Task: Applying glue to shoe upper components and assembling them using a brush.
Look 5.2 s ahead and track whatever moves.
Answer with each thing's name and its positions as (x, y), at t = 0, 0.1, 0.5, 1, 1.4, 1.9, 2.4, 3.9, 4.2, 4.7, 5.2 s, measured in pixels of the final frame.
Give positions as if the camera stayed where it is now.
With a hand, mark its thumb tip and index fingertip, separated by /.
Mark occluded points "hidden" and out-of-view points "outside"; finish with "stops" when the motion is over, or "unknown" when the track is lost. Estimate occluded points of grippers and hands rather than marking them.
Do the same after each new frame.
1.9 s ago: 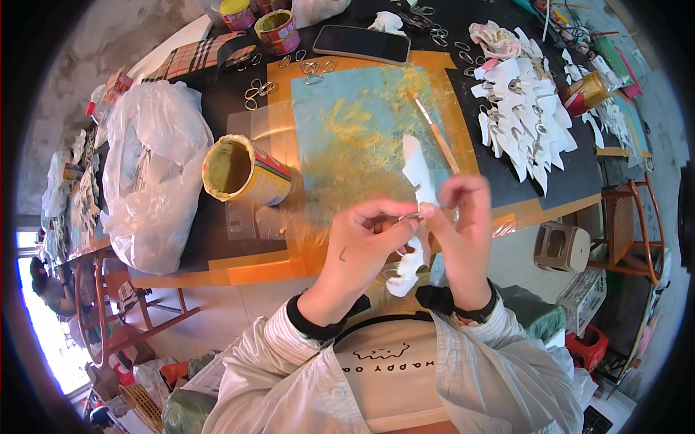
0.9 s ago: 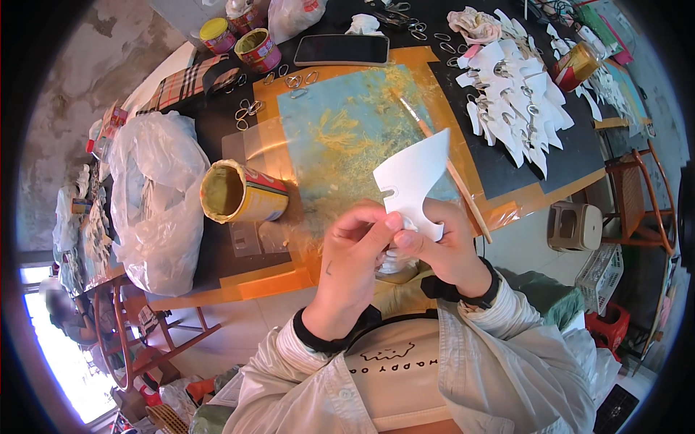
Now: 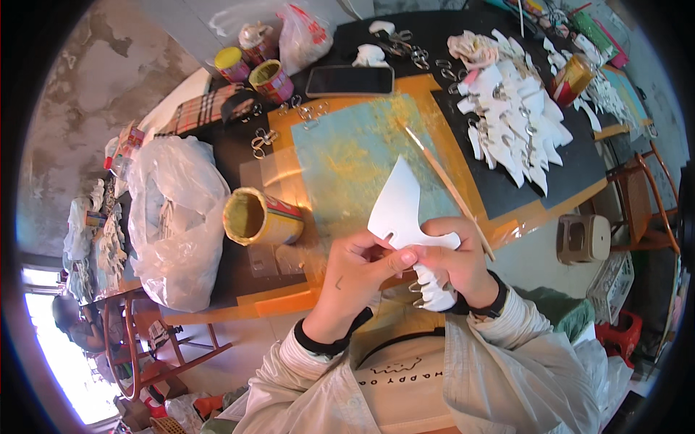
white shoe upper piece with metal rings: (407, 234) (403, 222) (405, 189) (399, 188) (380, 193) (386, 197) (390, 198) (373, 183) (368, 190) (375, 189) (383, 189)
left hand: (410, 255)/(405, 250) (406, 244)/(402, 243) (384, 183)/(386, 203) (374, 179)/(377, 193) (393, 199)/(390, 185) (385, 193)/(391, 197) (382, 190)/(381, 193) (387, 194)/(378, 187) (386, 193)/(381, 187) (380, 191)/(378, 189) (386, 191)/(387, 195)
right hand: (412, 251)/(419, 256) (408, 247)/(417, 251) (411, 201)/(405, 197) (399, 203)/(384, 194) (402, 210)/(395, 216) (402, 211)/(389, 222) (387, 223)/(383, 226) (409, 193)/(422, 189) (407, 186)/(420, 168) (391, 201)/(404, 207) (395, 195)/(382, 202)

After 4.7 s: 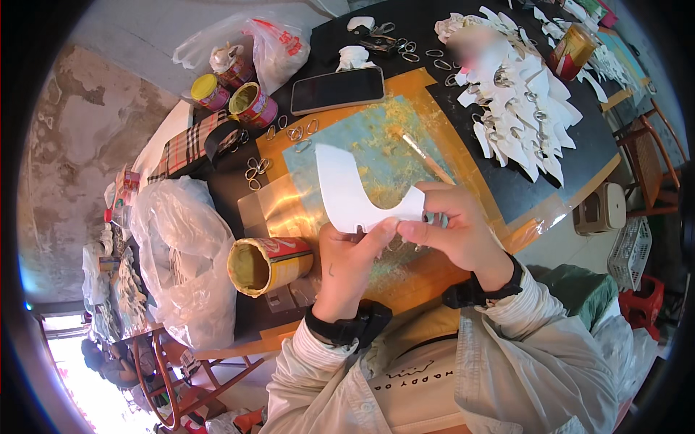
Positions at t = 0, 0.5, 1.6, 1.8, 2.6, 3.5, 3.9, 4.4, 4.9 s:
white shoe upper piece with metal rings: (380, 216) (389, 215) (402, 198) (399, 212) (407, 187) (413, 205) (407, 209) (428, 193) (430, 196)
left hand: (386, 217)/(384, 213) (392, 221)/(394, 219) (386, 201)/(389, 210) (376, 194)/(384, 199) (394, 206)/(392, 195) (392, 202)/(396, 206) (388, 199)/(396, 204) (408, 214)/(399, 205) (404, 212)/(399, 204)
right hand: (399, 229)/(414, 230) (402, 221)/(390, 227) (400, 218)/(399, 238) (419, 196)/(389, 228) (411, 196)/(410, 210) (402, 221)/(403, 219) (395, 230)/(390, 216) (424, 202)/(418, 191) (420, 208)/(419, 197)

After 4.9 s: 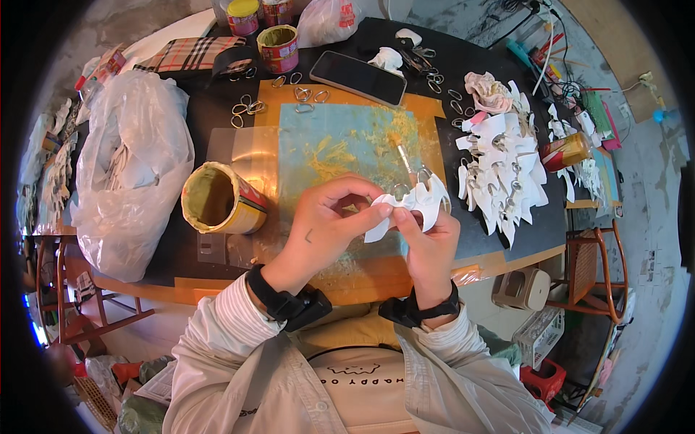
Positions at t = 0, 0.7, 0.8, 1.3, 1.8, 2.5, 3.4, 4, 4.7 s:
white shoe upper piece with metal rings: (410, 206) (424, 208) (428, 209) (415, 214) (393, 245) (372, 272) (376, 302) (372, 269) (373, 293)
wooden-handled glue brush: (414, 179) (414, 179) (414, 179) (414, 179) (414, 179) (414, 179) (414, 179) (414, 179) (426, 205)
left hand: (385, 210)/(381, 201) (384, 223)/(377, 220) (389, 224)/(380, 221) (379, 231)/(369, 216) (369, 261)/(368, 248) (352, 283)/(346, 276) (366, 308)/(356, 298) (353, 282)/(352, 270) (356, 292)/(362, 293)
right hand: (395, 214)/(397, 203) (402, 216)/(406, 201) (404, 218)/(407, 203) (400, 219)/(396, 203) (359, 301)/(367, 285) (432, 262)/(452, 232) (365, 311)/(373, 296) (420, 257)/(435, 228) (423, 248)/(432, 216)

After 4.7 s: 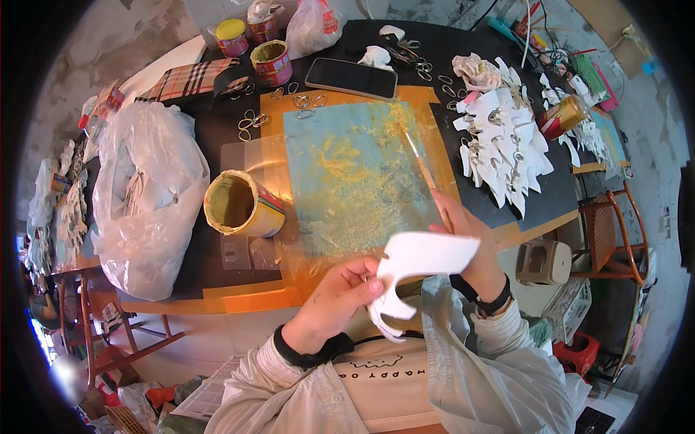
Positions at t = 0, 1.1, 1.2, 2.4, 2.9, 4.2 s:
white shoe upper piece with metal rings: (393, 273) (375, 262) (376, 263) (374, 264) (357, 256) (357, 258)
wooden-handled glue brush: (432, 187) (306, 173) (244, 156) (334, 152) (461, 259) (443, 282)
left hand: (376, 274)/(382, 276) (368, 277)/(360, 268) (370, 280)/(364, 270) (366, 276)/(365, 262) (349, 265)/(337, 221) (346, 268)/(337, 222)
right hand: (436, 229)/(440, 196) (535, 63)/(433, 109) (360, 84)/(359, 136) (493, 70)/(429, 134) (521, 286)/(506, 253) (484, 291)/(469, 283)

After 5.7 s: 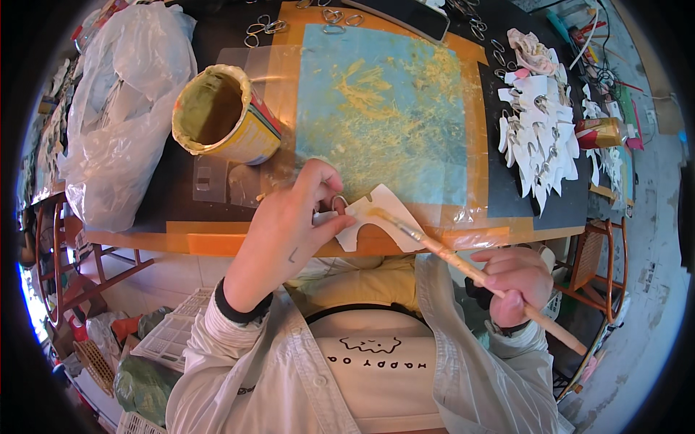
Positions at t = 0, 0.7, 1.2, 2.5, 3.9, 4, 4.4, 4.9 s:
wooden-handled glue brush: (478, 278) (476, 263) (478, 258) (479, 265) (462, 269) (456, 282) (453, 276) (472, 236)
right hand: (505, 295)/(491, 278) (504, 281)/(492, 267) (502, 276)/(492, 260) (517, 272)/(501, 266) (488, 312)/(485, 293) (483, 318)/(479, 299) (467, 299)/(466, 287) (509, 303)/(510, 243)

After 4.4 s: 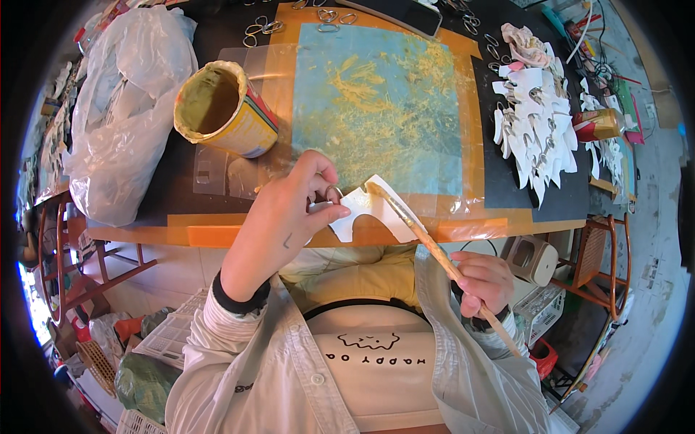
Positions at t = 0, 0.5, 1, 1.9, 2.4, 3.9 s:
white shoe upper piece with metal rings: (356, 204) (358, 204) (345, 198) (330, 196) (332, 199) (342, 191)
wooden-handled glue brush: (450, 267) (467, 225) (501, 292) (463, 302) (530, 226) outside
left hand: (341, 210)/(327, 181) (340, 214)/(334, 183) (329, 219)/(335, 216) (327, 221)/(343, 211) (324, 221)/(339, 208) (333, 217)/(350, 190)
right hand: (464, 290)/(464, 278) (507, 293)/(507, 231) (531, 337)/(539, 302) (485, 327)/(477, 298) (639, 267)/(613, 221) outside

